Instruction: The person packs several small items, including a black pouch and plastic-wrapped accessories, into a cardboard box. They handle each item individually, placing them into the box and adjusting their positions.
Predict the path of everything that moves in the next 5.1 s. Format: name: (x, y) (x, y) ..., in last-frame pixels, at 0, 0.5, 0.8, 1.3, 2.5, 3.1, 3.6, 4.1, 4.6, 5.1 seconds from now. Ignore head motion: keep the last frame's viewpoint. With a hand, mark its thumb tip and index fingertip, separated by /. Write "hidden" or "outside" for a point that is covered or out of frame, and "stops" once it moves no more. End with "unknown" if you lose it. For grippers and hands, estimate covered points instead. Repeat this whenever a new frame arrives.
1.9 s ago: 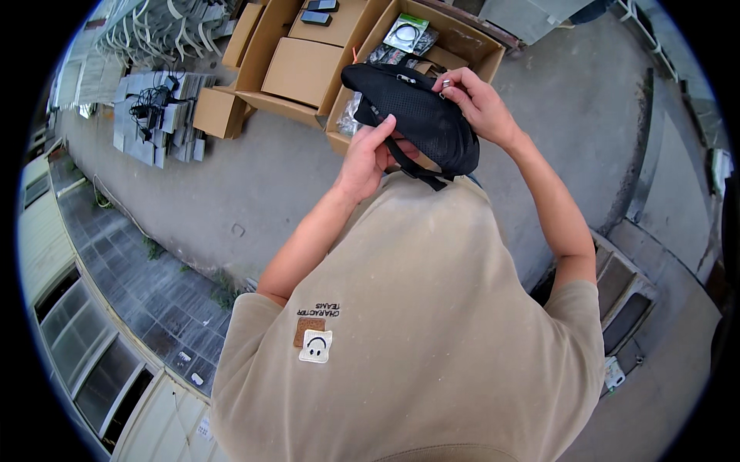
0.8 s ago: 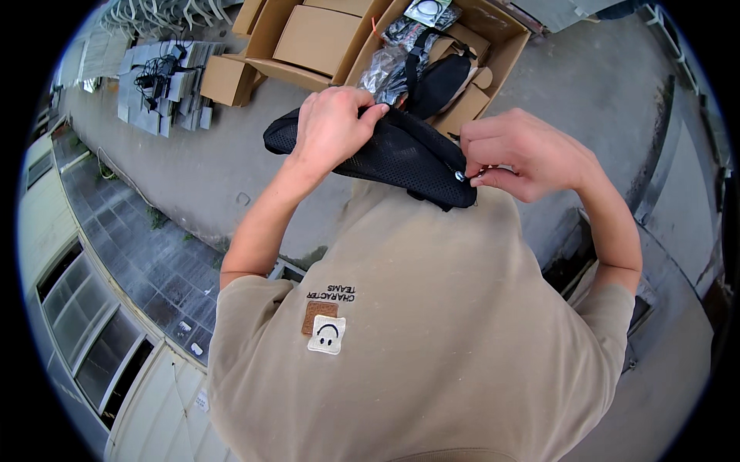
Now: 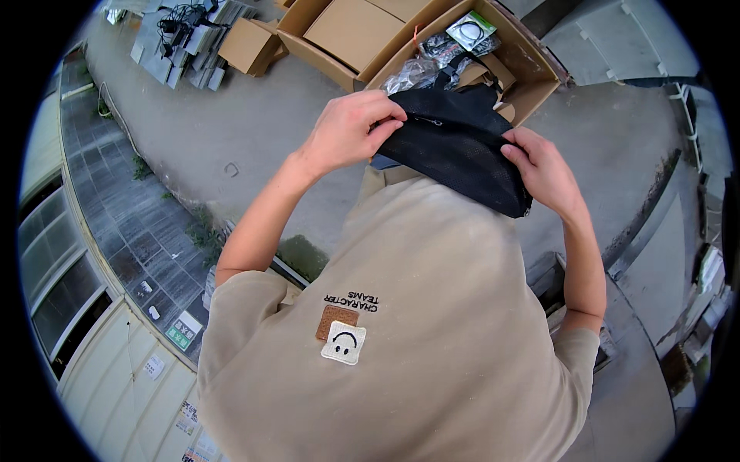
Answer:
black mesh waist pouch: (451, 150) (475, 167) (476, 174) (475, 156) (462, 122) (440, 124) stops
black mesh waist pouch: hidden hidden hidden hidden (392, 80) (409, 64) (456, 106) (515, 153) (512, 204) (516, 183)
clear plastic pouch wrapper: hidden hidden hidden hidden (392, 78) (401, 64) (449, 110) (509, 155) (508, 203) (509, 181)
crumpled clear plastic bag: (410, 76) (410, 76) (410, 76) (410, 76) (410, 76) (410, 76) (410, 76) (441, 45) (515, 82) (512, 93)
left hand: (393, 123)/(399, 116) (452, 142)/(450, 132) (450, 149)/(446, 139) (401, 133)/(395, 128) (374, 68)/(372, 68) (376, 81)/(382, 71) (415, 72)/(389, 50) (436, 18)/(439, 23) (507, 81)/(509, 82) (521, 81)/(515, 65)
right hand: (505, 148)/(505, 142) (496, 158)/(490, 151) (496, 157)/(493, 154) (522, 160)/(520, 157) (466, 112)/(459, 105) (469, 48)/(448, 53) (503, 91)/(500, 60) (549, 155)/(553, 130) (540, 219)/(547, 206) (542, 199)/(548, 186)

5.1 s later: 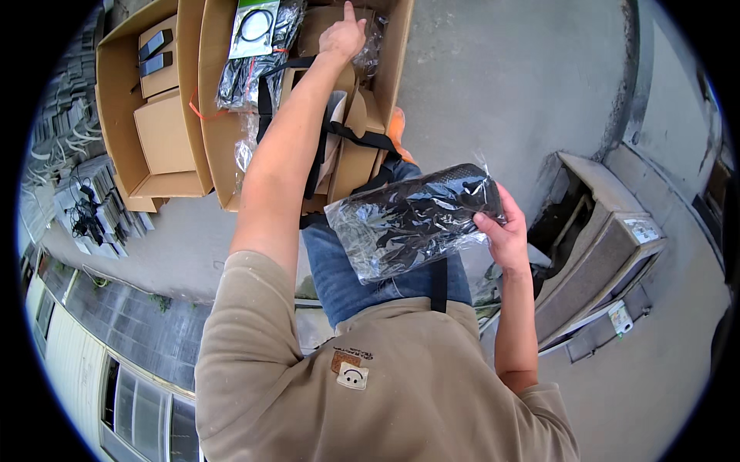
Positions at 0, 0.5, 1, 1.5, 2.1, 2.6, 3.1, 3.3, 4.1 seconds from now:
black mesh waist pouch: (425, 217) (369, 251) (256, 350) (234, 416) (237, 369) (256, 368) (261, 356) (268, 360) (282, 375)
clear plastic pouch wrapper: (414, 222) (360, 256) (244, 347) (210, 411) (209, 362) (223, 360) (230, 348) (237, 351) (262, 370)
left hand: (369, 23)/(347, 7) (200, 241)/(235, 213) (178, 349)/(164, 328) (198, 421)/(188, 402) (194, 355)/(209, 343) (203, 362)/(214, 359) (207, 349)/(219, 338) (214, 358)/(227, 342) (211, 409)/(194, 352)
right hand: (475, 218)/(482, 182) (491, 275)/(504, 219) outside/(251, 359) (243, 411)/(206, 401) (254, 380)/(218, 381) (246, 366)/(221, 347) (251, 366)/(230, 335) (257, 362)/(231, 336) (288, 354)/(261, 298)

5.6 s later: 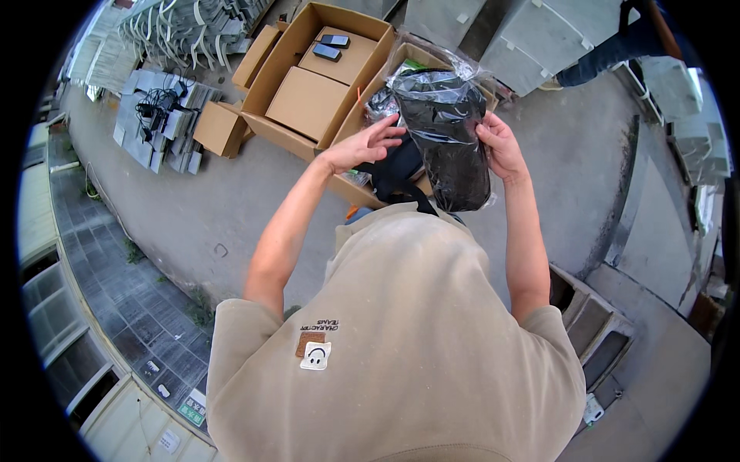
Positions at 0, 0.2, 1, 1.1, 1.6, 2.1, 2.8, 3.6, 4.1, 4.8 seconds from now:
black mesh waist pouch: (446, 136) (427, 125) (407, 138) (413, 133) (489, 129) (499, 223) (475, 247) (476, 227) (492, 200) (399, 125)
clear plastic pouch wrapper: (445, 127) (426, 116) (415, 130) (418, 129) (365, 152) (375, 99) (442, 132) (455, 124) (458, 104) hidden
left hand: (382, 138)/(397, 111) (417, 127)/(420, 116) (387, 140)/(378, 127) (381, 148)/(370, 138) (332, 157)/(335, 146) (403, 97)/(400, 96) (442, 125)/(439, 125) (446, 93)/(443, 91) (468, 122)/(465, 117) (354, 121)/(365, 109)
right hand: (477, 128)/(467, 111) (461, 118)/(458, 99) (444, 114)/(445, 110) (451, 107)/(449, 109) (550, 117)/(542, 115) (542, 225)/(536, 221) (510, 257)/(505, 259) (511, 240)/(506, 241) (526, 211)/(521, 209) (468, 148)/(466, 120)

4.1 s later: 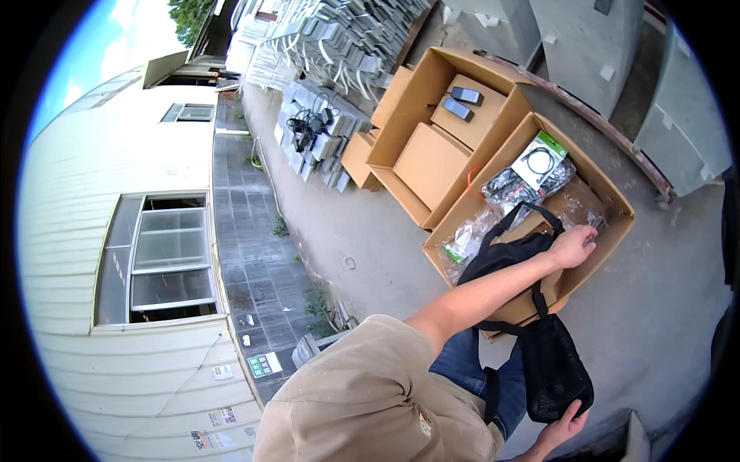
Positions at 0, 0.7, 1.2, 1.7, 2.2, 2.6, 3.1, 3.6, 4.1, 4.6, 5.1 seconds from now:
black mesh waist pouch: (555, 367) (407, 293) (359, 286) (395, 280) (328, 337) (315, 319) (357, 339) (366, 343) (377, 335) (391, 315) (400, 326)
clear plastic pouch wrapper: (584, 214) hidden hidden hidden (560, 237) stops
left hand: (590, 244)/(589, 234) (363, 275)/(380, 261) (316, 238)/(327, 237) (331, 236)/(355, 222) (299, 281)/(305, 285) (286, 273)/(300, 288) (315, 288)/(310, 267) (373, 336)/(367, 334) (381, 315)/(377, 311) (362, 294)/(359, 291) (354, 293)/(354, 289)
right hand: (578, 402)/(580, 392) (473, 352)/(488, 318) (414, 326)/(422, 308) (417, 459)/(419, 440) (373, 363)/(403, 319) (355, 346)/(365, 337) (384, 353)/(390, 344) (388, 366)/(393, 373) (391, 349)/(393, 360) (473, 346)/(485, 354) (447, 332)/(468, 307)

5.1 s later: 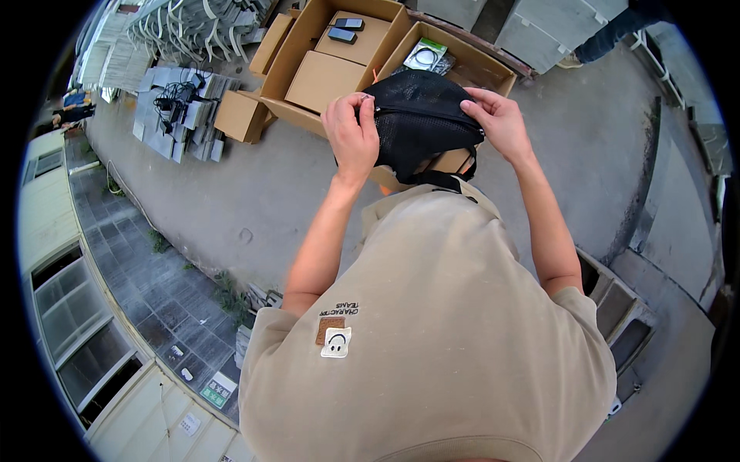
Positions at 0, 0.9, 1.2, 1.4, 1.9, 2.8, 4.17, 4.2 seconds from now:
black mesh waist pouch: (419, 121) (432, 115) (442, 124) (445, 123) (439, 173) (432, 143) (430, 136) (429, 136)
left hand: (371, 102)/(367, 102) (367, 125)/(374, 124) (379, 116)/(380, 120) (372, 112)/(374, 115) (396, 183)/(406, 173) (431, 168)/(409, 131) (424, 150)/(410, 147) (418, 151)/(407, 149)
right hand: (461, 104)/(461, 90) (492, 125)/(486, 112) (495, 150)/(498, 134) (503, 148)/(507, 134) (475, 179)/(464, 170) (448, 128)/(450, 116) (451, 104)/(462, 96) (451, 100)/(460, 95)

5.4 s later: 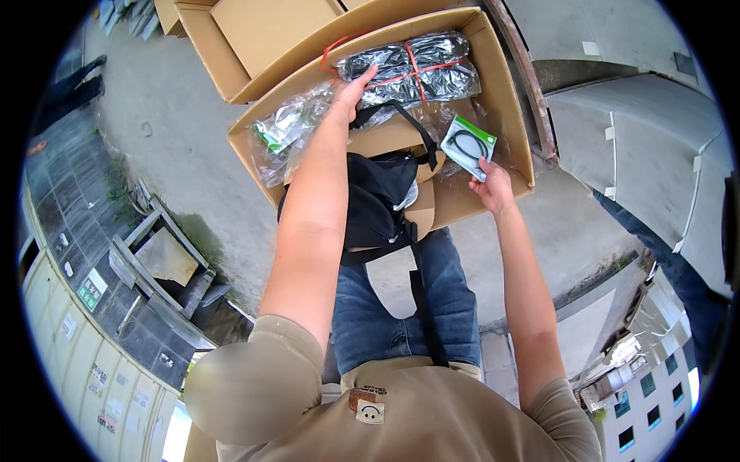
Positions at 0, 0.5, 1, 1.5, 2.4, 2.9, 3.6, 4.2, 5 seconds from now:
green and white cable packet: (468, 146) (476, 159) (479, 162) (478, 148) (458, 110) (444, 111) stops
plastic-wrapped black bundle with red strap: (410, 72) (411, 73) (422, 83) (302, 116) (267, 183) (283, 167) (346, 109) (304, 142) hidden
left hand: (372, 70)/(350, 71) (400, 78)/(354, 65) (401, 122)/(387, 80) (299, 118)/(248, 94) (203, 214)/(187, 204) (220, 203)/(234, 188) (315, 115)/(326, 119) (286, 156)/(278, 147) unknown
right hand: (481, 156)/(475, 157) (491, 170)/(484, 171) (493, 172)/(487, 168) (481, 162)/(485, 145) (470, 121)/(479, 110) (463, 210)/(464, 199) (457, 321)/(462, 305) (525, 257)/(522, 241) (535, 235)/(533, 223)

